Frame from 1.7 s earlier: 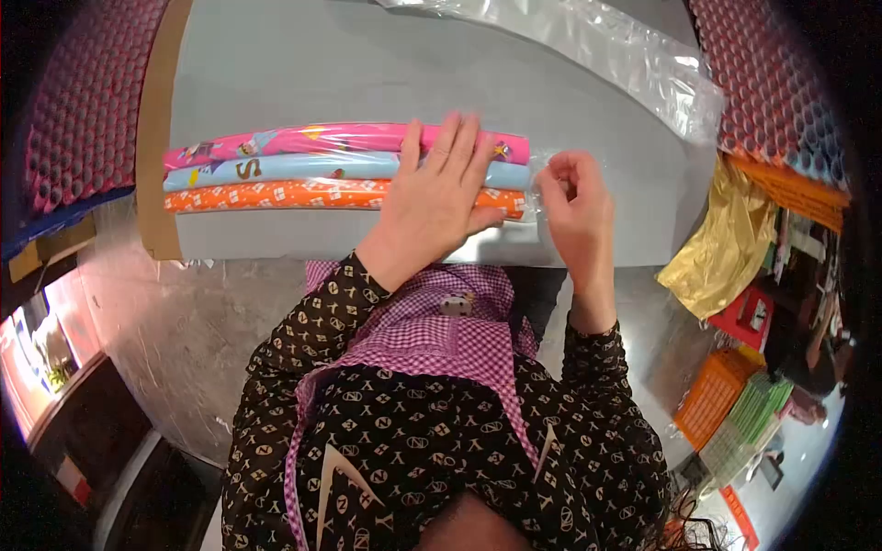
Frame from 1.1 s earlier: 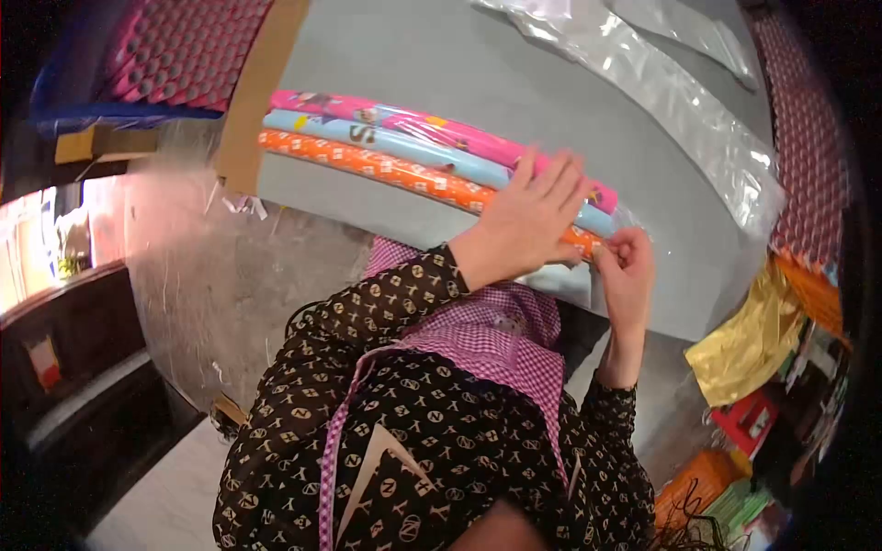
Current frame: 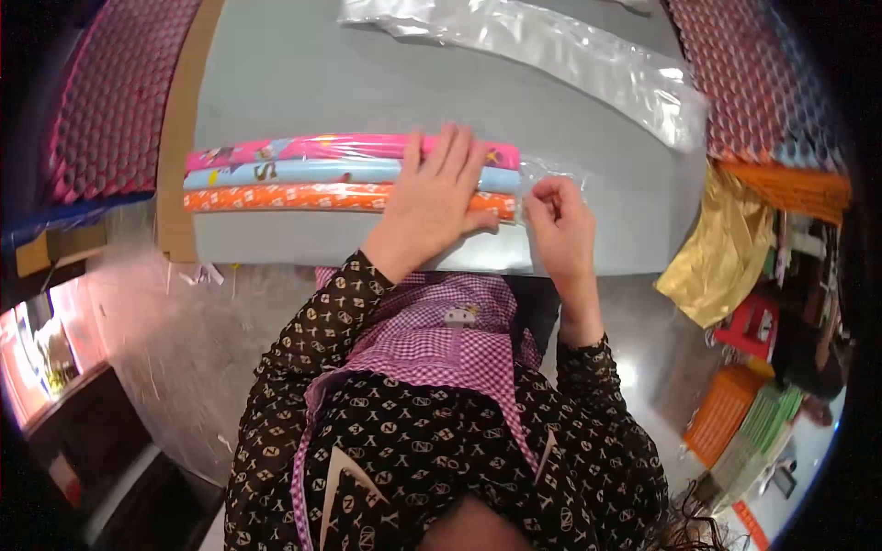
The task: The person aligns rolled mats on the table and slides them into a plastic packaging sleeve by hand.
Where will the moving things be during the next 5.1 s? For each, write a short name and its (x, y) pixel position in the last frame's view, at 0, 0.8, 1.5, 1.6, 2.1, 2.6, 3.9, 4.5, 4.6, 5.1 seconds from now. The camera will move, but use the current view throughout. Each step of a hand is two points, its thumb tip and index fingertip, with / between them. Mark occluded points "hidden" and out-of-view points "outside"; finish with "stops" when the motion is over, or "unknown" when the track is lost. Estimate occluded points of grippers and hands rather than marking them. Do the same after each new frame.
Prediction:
bundle of pink, blue and orange rolls in clear plastic: (347, 171) (339, 173) (324, 178) (325, 170) (344, 166) (354, 169) (370, 175) (373, 180) (368, 183) (377, 175)
left hand: (494, 220)/(478, 147) (490, 225)/(473, 146) (309, 159)/(280, 115) (268, 163)/(244, 128) (203, 166)/(191, 150) (210, 183)/(201, 163) (158, 191)/(173, 173) (137, 205)/(150, 173) (143, 199)/(157, 173) (203, 179)/(210, 171)
right hand: (529, 199)/(535, 192) (514, 188)/(519, 181) (511, 222)/(524, 161) (510, 222)/(522, 161) (526, 191)/(517, 162) (543, 183)/(536, 163) (570, 189)/(568, 176) (594, 199)/(592, 193) (590, 200)/(587, 193) (560, 189)/(559, 190)

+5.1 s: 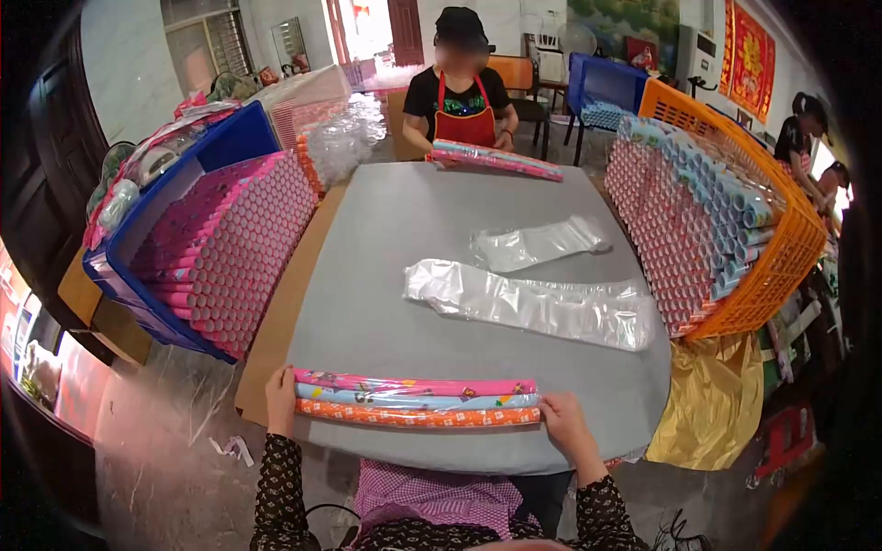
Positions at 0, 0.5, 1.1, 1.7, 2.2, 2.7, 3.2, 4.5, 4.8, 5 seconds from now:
bundle of pink, blue and orange rolls in clear plastic: (413, 401) (411, 399) (401, 396) (398, 396) (377, 378) (380, 374) stops
left hand: (288, 371)/(292, 368) (297, 374)/(288, 364) (414, 404)/(410, 377) (426, 401)/(419, 371) (510, 396)/(510, 376) (524, 416)/(532, 398) (529, 425)/(540, 406) (526, 408)/(536, 389) (528, 414)/(538, 397) (529, 418)/(537, 402)
right hand: (542, 405)/(542, 406) (533, 403)/(529, 400) (527, 402)/(528, 402) (524, 391)/(526, 393) (490, 357)/(495, 356) stops

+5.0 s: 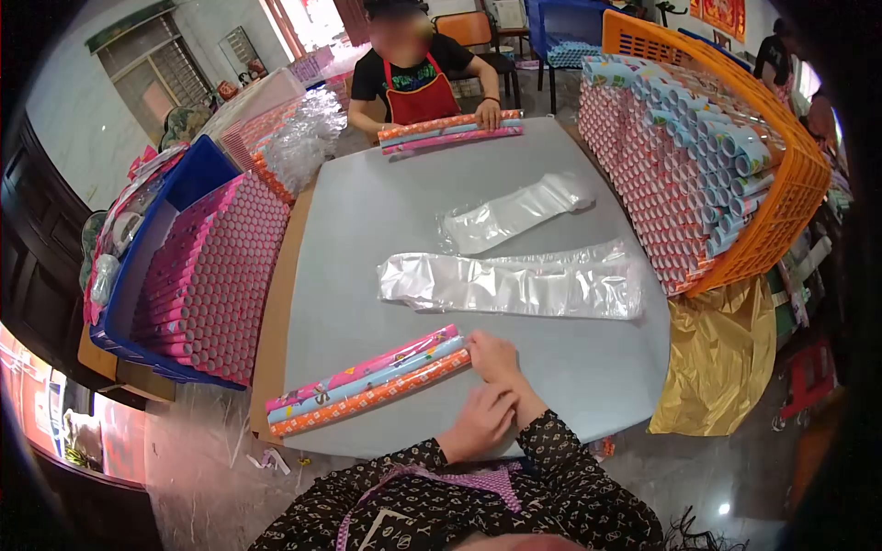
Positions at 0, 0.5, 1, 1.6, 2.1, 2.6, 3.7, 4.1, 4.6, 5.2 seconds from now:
bundle of pink, blue and orange rolls in clear plastic: (368, 382) (368, 382) (367, 381) (367, 382) (367, 382) (366, 381) (364, 386) (357, 389) (347, 394) (347, 392)
left hand: (510, 412)/(515, 396) (511, 412)/(518, 394) (514, 416)/(521, 399) (503, 396)/(506, 378) (504, 399)/(510, 382) (400, 361)/(388, 335) (407, 396)/(390, 358) (408, 398)/(389, 357) (382, 401)/(356, 365) (297, 409)/(274, 387)
right hand: (470, 344)/(473, 341) (470, 344)/(472, 341) (470, 343)/(472, 342) (470, 343)/(472, 341) (470, 343)/(472, 341) (471, 343)/(474, 341) (474, 349)/(476, 347) (433, 374)/(427, 340) (417, 387)/(410, 355) (420, 387)/(414, 354)

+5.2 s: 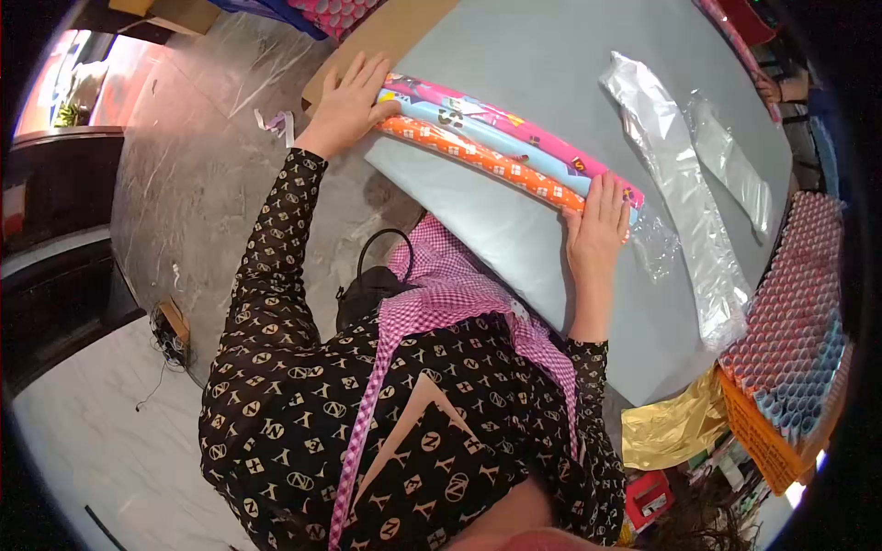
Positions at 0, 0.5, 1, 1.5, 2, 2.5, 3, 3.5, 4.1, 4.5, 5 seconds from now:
bundle of pink, blue and orange rolls in clear plastic: (491, 138) (474, 146) (433, 110) (482, 55) (526, 22) (538, 2) outside outside outside outside outside
left hand: (396, 106)/(384, 60) (363, 171)/(365, 109) (337, 201)/(332, 145) (398, 147)/(379, 98) (465, 95)/(443, 48) (501, 58)/(478, 17) (507, 41)/(485, 2) (529, 51)/(501, 3) (536, 55)/(524, 15) (602, 199)/(620, 151) (590, 322)/(622, 301)
right hand: (570, 208)/(600, 177) (559, 195)/(585, 157) (526, 117)/(534, 73) (553, 132)/(564, 98) (575, 243)/(597, 217) (575, 240)/(595, 215) (575, 239)/(597, 216) (574, 240)/(596, 219) (571, 237)/(593, 214) (574, 236)/(595, 214) (585, 204)/(603, 188)

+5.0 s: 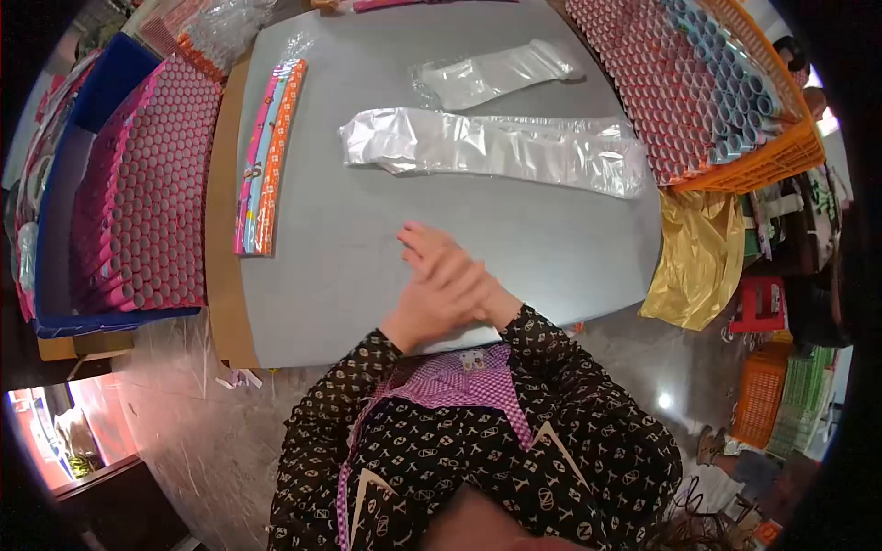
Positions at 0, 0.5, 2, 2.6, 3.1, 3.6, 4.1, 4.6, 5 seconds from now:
long clear empty plastic sleeve: hidden hidden (514, 157) (506, 147) (493, 150) (432, 259) (419, 269) (386, 278) (413, 264)
left hand: (489, 325)/(494, 285) (407, 275)/(403, 252) (412, 253)/(421, 247) (396, 275)/(407, 268) (443, 283)/(453, 273) (441, 249)/(491, 247) (294, 272)/(305, 252) (250, 321)/(255, 312) (264, 243)/(230, 227)
right hand: (408, 257)/(404, 235) (440, 232)/(440, 204) (643, 171)/(646, 172) (646, 160)/(648, 159) (626, 151)/(622, 143) (528, 334)/(529, 335) (624, 257)/(624, 268) (570, 218)/(563, 222) (547, 221)/(540, 223)

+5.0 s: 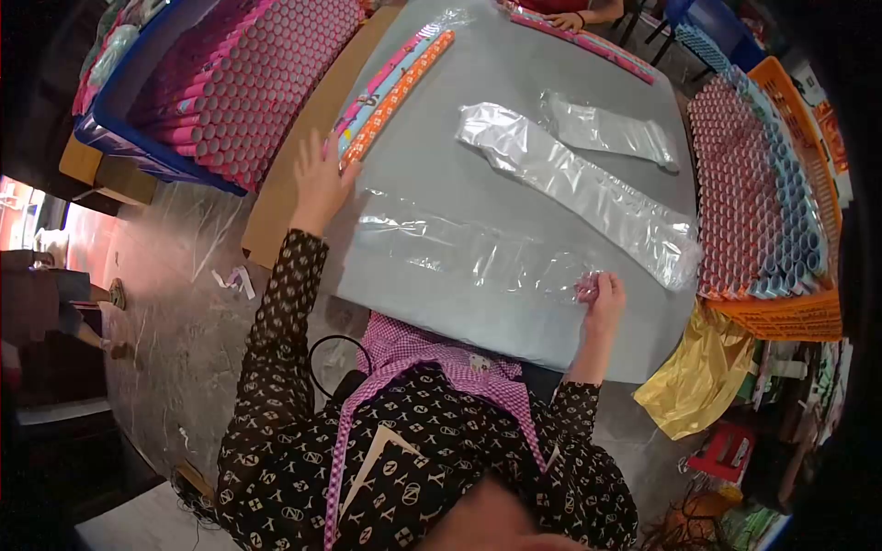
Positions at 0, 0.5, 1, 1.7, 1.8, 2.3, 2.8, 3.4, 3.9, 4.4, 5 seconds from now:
bundle of pink, blue and orange rolls in clear plastic: (389, 91) (391, 83) (394, 72) (379, 86) stops
long clear empty plastic sleeve: (471, 253) (466, 255) (465, 259) (468, 253) (469, 254) (451, 244) (407, 232) (400, 224) (372, 231) (390, 218) (391, 214)
left hand: (354, 164)/(330, 133) (369, 150)/(356, 120) (370, 134)/(358, 108) (345, 218)/(336, 185) (340, 228)/(328, 197) (415, 226)/(413, 215) (505, 262)/(498, 272) (472, 239)/(472, 232) (468, 239)/(466, 225) (387, 227)/(382, 213) (338, 218)/(329, 201)
right hand: (602, 273)/(595, 272) (599, 275)/(593, 276) (600, 275)/(595, 275) (601, 274)/(595, 276) (600, 275)/(594, 279) (566, 264)/(565, 268) (502, 272)/(506, 274) (508, 261)/(512, 258) (515, 237)/(512, 234) (549, 224)/(543, 223) (574, 201)/(581, 188)

